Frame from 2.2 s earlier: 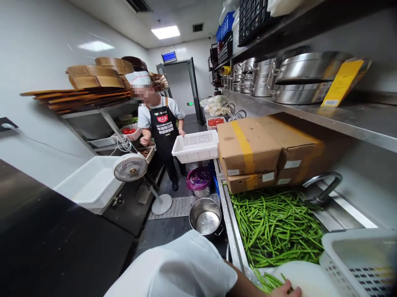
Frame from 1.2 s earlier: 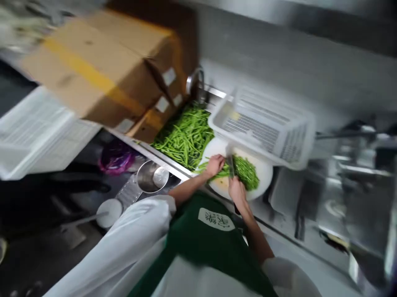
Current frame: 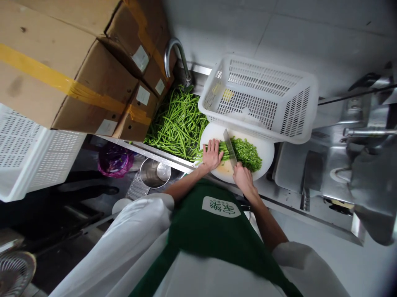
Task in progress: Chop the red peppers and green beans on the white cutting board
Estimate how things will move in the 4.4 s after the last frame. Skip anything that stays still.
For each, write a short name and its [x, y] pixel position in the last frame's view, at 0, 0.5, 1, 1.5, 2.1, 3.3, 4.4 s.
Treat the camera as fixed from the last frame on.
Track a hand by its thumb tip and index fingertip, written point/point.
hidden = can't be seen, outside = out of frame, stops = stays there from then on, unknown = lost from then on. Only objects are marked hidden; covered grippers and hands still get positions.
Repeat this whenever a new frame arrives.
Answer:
steel cleaver: [230, 148] [230, 149] [230, 146] [226, 145] [227, 148] [225, 152] [222, 146]
left hand: [223, 153]/[218, 141] [222, 153]/[219, 144] [222, 153]/[220, 144] [222, 153]/[220, 144] [220, 153]/[221, 150] [221, 153]/[221, 150] [217, 150]/[217, 149]
right hand: [236, 169]/[237, 168] [234, 168]/[235, 169] [235, 166]/[237, 168] [230, 163]/[232, 163] [233, 168]/[235, 169] [231, 170]/[232, 171] [228, 166]/[230, 166]

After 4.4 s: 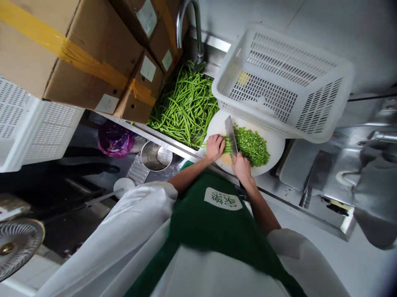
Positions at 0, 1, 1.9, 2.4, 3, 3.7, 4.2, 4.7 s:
steel cleaver: [231, 137] [230, 141] [232, 139] [231, 139] [231, 135] [226, 134] [222, 134] [234, 137]
left hand: [226, 141]/[225, 139] [225, 145]/[226, 142] [227, 144]/[228, 143] [226, 146]/[228, 144] [222, 141]/[222, 141] [216, 139]/[217, 140] [220, 144]/[222, 144] [222, 153]/[222, 149]
right hand: [235, 158]/[237, 158] [236, 161]/[237, 162] [236, 161]/[237, 161] [236, 161]/[238, 161] [234, 157]/[236, 158] [229, 154]/[231, 154] [226, 154]/[228, 154] [236, 154]/[237, 155]

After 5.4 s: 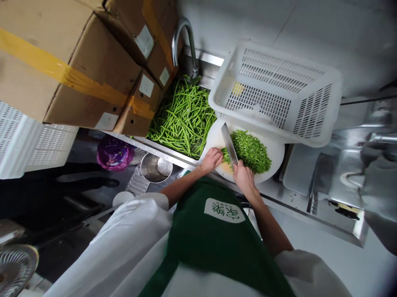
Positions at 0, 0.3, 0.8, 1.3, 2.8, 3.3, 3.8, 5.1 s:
steel cleaver: [230, 146] [227, 145] [226, 144] [230, 146] [219, 144] [223, 144] [218, 146] [229, 143]
bunch of green beans: [225, 156] [225, 157] [225, 156] [223, 156] [217, 158] [219, 157] [217, 158] hidden
left hand: [222, 157]/[223, 156] [226, 157]/[226, 155] [226, 157]/[227, 156] [221, 161]/[222, 160] [216, 158]/[218, 157] [219, 161]/[221, 160] [215, 160]/[216, 159] [214, 159]/[214, 159]
right hand: [236, 166]/[237, 167] [233, 164]/[234, 164] [231, 164]/[233, 164] [234, 163]/[236, 164] [225, 162]/[227, 163] [228, 163]/[230, 163] [225, 164]/[227, 164] [237, 166]/[240, 166]

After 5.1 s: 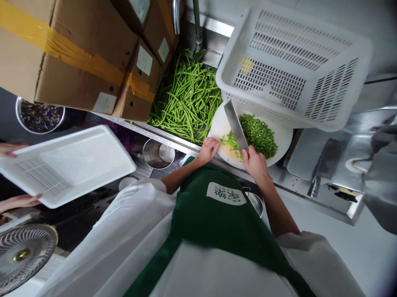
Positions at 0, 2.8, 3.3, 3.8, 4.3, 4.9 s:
steel cleaver: [236, 129] [253, 144] [249, 146] [233, 155] [269, 162] [293, 169]
white plastic tray: [69, 165] [135, 200] [150, 185] [207, 190] stops
left hand: [220, 145]/[220, 145] [177, 179]/[177, 179] [174, 172]/[173, 168] [254, 176]/[266, 157] [253, 163]/[267, 147] [246, 154]/[242, 133]
right hand: [244, 152]/[246, 152] [265, 164]/[272, 164] [264, 166]/[270, 167] [254, 169]/[259, 167] [275, 177]/[279, 176] [288, 180]/[287, 184]

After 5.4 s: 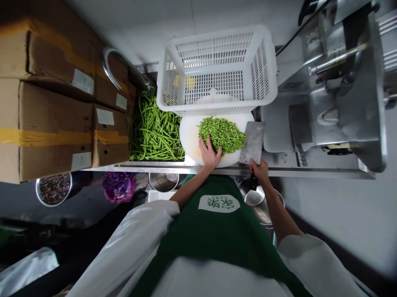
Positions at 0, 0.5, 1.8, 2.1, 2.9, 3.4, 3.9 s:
steel cleaver: [252, 146] [232, 153] [232, 123] [259, 158] [236, 144] [239, 146] [227, 148]
pile of chopped green beans: [222, 135] [220, 133] [205, 135] [205, 135] [217, 134] [219, 131] [220, 131]
left hand: [221, 147]/[208, 138] [234, 149]/[222, 135] [202, 65]/[202, 69] [183, 70]/[189, 72] [212, 130]/[212, 122] [220, 143]/[211, 131] [233, 149]/[226, 135]
right hand: [248, 159]/[251, 163] [225, 158]/[229, 161] [231, 144]/[237, 147] [256, 172]/[259, 179] [239, 163]/[240, 165] [235, 161]/[237, 166] [220, 163]/[222, 166]

